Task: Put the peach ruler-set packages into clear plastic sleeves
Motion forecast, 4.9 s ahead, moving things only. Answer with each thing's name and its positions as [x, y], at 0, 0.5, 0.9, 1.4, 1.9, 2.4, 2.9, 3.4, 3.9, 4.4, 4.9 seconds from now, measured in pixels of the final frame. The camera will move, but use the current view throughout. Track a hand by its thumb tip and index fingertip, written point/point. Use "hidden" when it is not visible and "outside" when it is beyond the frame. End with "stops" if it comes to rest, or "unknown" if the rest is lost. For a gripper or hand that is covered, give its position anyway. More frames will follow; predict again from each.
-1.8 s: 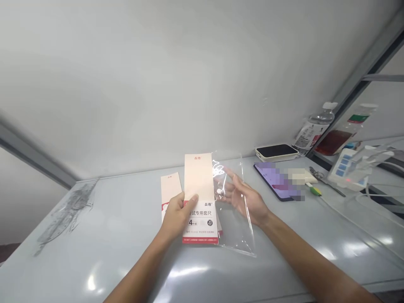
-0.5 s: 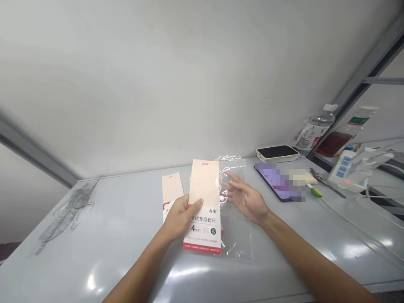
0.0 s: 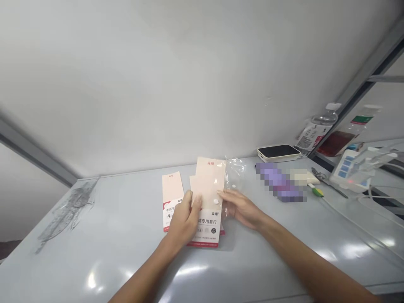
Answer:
peach ruler-set card: [208, 202] [215, 215] [210, 209] [214, 206] [218, 209] [219, 213] [218, 213] [205, 204] stops
clear plastic snap sleeve: [228, 202] [226, 212] [217, 209] [216, 204] [218, 208] [219, 211] [218, 212] [204, 204] stops
peach ruler-set card: [174, 200] [174, 200] [174, 200] [174, 200] [174, 200] [174, 200] [174, 200] [174, 200] [174, 201] [171, 201] [212, 205]
clear plastic snap sleeve: hidden hidden hidden hidden [248, 199] [248, 199] [248, 199] [248, 199] [247, 199] [244, 198] [228, 187]
left hand: [202, 199]/[201, 208] [201, 196]/[200, 210] [197, 194]/[193, 197] [203, 204]/[199, 214] [209, 209]/[201, 216] [214, 210]/[212, 212] [212, 207]/[212, 216] [192, 194]/[182, 202] [181, 203]/[164, 201] [176, 200]/[163, 199] [208, 205]/[204, 213]
right hand: [219, 192]/[209, 195] [222, 189]/[211, 189] [218, 196]/[209, 187] [213, 199]/[207, 192] [219, 191]/[208, 196] [220, 197]/[210, 205] [217, 197]/[213, 207] [222, 191]/[222, 188] [235, 195]/[252, 187] [236, 187]/[247, 190] [235, 190]/[235, 193]

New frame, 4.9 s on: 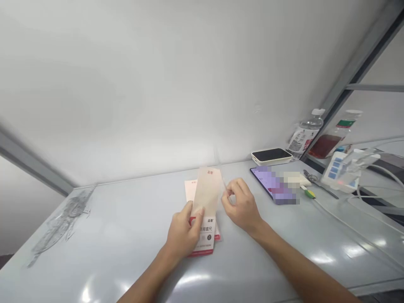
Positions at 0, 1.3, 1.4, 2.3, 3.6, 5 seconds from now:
peach ruler-set card: [205, 210] [186, 199] [184, 197] [199, 207] [201, 206] [208, 205]
clear plastic snap sleeve: [221, 192] [220, 205] [219, 205] [225, 203] [221, 210] [208, 204]
left hand: [203, 211]/[200, 219] [185, 198]/[186, 198] [184, 197]/[184, 197] [198, 203]/[200, 204] [191, 199]/[195, 208] [200, 207]/[198, 218]
right hand: [229, 195]/[229, 198] [223, 199]/[211, 180] [222, 199]/[210, 180] [227, 186]/[215, 176] [227, 182]/[214, 183] [207, 208]/[203, 210]

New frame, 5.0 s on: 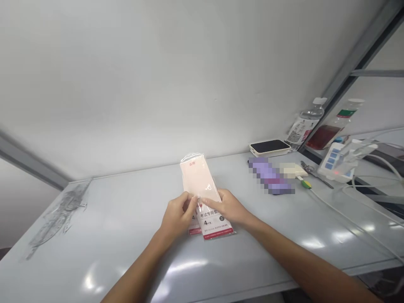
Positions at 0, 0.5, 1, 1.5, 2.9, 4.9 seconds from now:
peach ruler-set card: [205, 197] [205, 195] [202, 203] [198, 203] [209, 208] [209, 211]
clear plastic snap sleeve: [205, 195] [205, 194] [203, 202] [198, 203] [209, 208] [209, 211]
left hand: [197, 199]/[195, 209] [196, 195]/[196, 199] [196, 196]/[196, 206] [180, 187]/[173, 200] [197, 206]/[201, 203] [195, 209]/[198, 215]
right hand: [204, 199]/[200, 202] [205, 200]/[200, 201] [202, 208]/[195, 210] [215, 186]/[220, 194] [207, 204]/[206, 211] [204, 205]/[202, 212]

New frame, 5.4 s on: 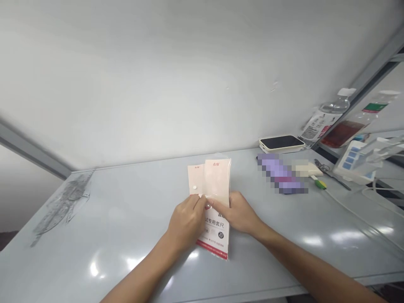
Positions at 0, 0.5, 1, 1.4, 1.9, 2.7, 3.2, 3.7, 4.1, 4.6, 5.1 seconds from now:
peach ruler-set card: [216, 209] [215, 209] [215, 198] [216, 201] [221, 198] [221, 204] [221, 203] [220, 202] [220, 203] [223, 205] [224, 213]
clear plastic snap sleeve: [216, 209] [216, 209] [216, 197] [217, 201] [221, 197] [221, 203] [221, 203] [221, 200] [221, 202] [223, 203] [224, 213]
left hand: [199, 206]/[204, 212] [205, 205]/[204, 212] [196, 195]/[196, 181] [202, 200]/[203, 187] [205, 203]/[207, 182] [207, 200]/[203, 198] [207, 200]/[203, 194] [209, 203]/[213, 196] [207, 199]/[211, 193] [201, 202]/[212, 197] [206, 209]/[213, 206]
right hand: [210, 202]/[206, 207] [211, 204]/[208, 209] [214, 196]/[204, 191] [216, 194]/[206, 188] [217, 191]/[209, 189] [218, 201]/[209, 193] [220, 204]/[208, 194] [219, 203]/[208, 195] [218, 201]/[210, 193] [219, 200]/[212, 195] [217, 205]/[217, 208]

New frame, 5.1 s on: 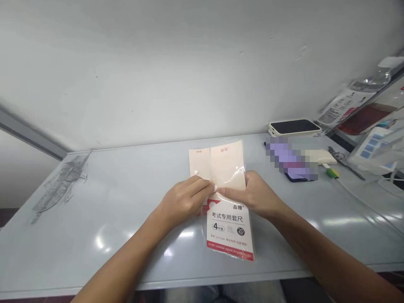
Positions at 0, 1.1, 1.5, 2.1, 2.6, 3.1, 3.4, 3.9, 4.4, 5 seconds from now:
peach ruler-set card: [229, 199] [228, 197] [227, 195] [230, 191] stops
clear plastic snap sleeve: [229, 199] [228, 197] [227, 194] [230, 190] stops
right hand: [221, 191]/[220, 194] [220, 191]/[218, 193] [221, 191]/[218, 197] [222, 187]/[220, 192] [222, 189]/[219, 190] [221, 188]/[219, 188] [221, 187]/[221, 188] [223, 186]/[218, 182] stops

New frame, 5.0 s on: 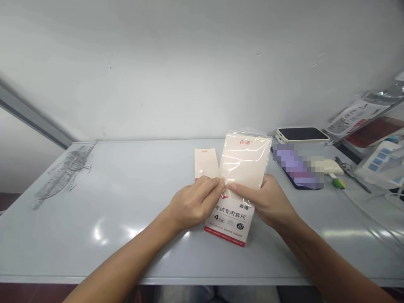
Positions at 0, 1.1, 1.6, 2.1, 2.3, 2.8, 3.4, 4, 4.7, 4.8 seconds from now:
peach ruler-set card: [206, 175] [206, 175] [206, 175] [206, 175] [206, 175] [206, 175] [206, 175] [206, 175] [219, 178] [221, 178]
clear plastic snap sleeve: [206, 175] [206, 175] [206, 175] [206, 175] [206, 175] [206, 175] [206, 175] [206, 175] [220, 177] [222, 177]
peach ruler-set card: [237, 190] [246, 189] [244, 190] [244, 195] [245, 193] [247, 187] [218, 178] [169, 173] stops
clear plastic snap sleeve: [238, 189] [243, 188] [241, 191] [241, 197] [243, 195] [243, 189] [229, 181] [246, 179] [260, 183] [260, 183]
left hand: [216, 194]/[227, 185] [229, 201]/[222, 198] [222, 197]/[218, 209] [227, 200]/[223, 200] [219, 188]/[218, 196] [213, 183]/[217, 185] [201, 167]/[202, 176] [160, 161]/[156, 164] [205, 176]/[203, 180] [210, 179]/[210, 174]
right hand: [231, 185]/[226, 181] [237, 195]/[230, 187] [236, 197]/[231, 191] [237, 192]/[227, 187] [240, 187]/[229, 188] [240, 181]/[229, 182] [232, 167]/[235, 176] [245, 164]/[253, 157] [221, 177]/[217, 174] [220, 180]/[214, 182]

